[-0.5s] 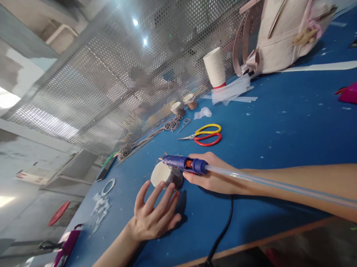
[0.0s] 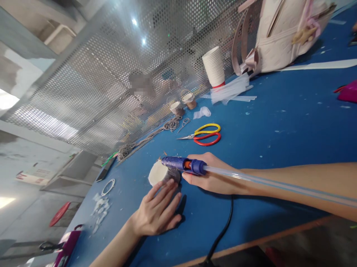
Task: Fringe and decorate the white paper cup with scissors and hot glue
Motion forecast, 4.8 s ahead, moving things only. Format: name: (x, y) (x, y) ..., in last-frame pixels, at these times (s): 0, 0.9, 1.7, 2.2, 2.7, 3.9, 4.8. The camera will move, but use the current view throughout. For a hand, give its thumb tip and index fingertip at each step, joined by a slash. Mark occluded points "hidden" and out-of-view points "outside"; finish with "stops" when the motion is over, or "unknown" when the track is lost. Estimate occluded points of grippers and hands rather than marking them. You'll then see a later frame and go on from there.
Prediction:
blue hot glue gun: (184, 165) (183, 164) (184, 159) (185, 159) (186, 160) (185, 172) (183, 174)
left hand: (179, 216)/(181, 199) (182, 208)/(185, 182) (159, 179)/(163, 175) (159, 178)/(161, 169) (166, 177)/(163, 175) (155, 174)/(159, 173) (159, 179)/(160, 175)
right hand: (186, 175)/(190, 177) (185, 174)/(191, 175) (186, 170)/(189, 171) (187, 171)/(193, 173) (188, 170)/(198, 175) (186, 183)/(194, 184) (186, 185)/(192, 187)

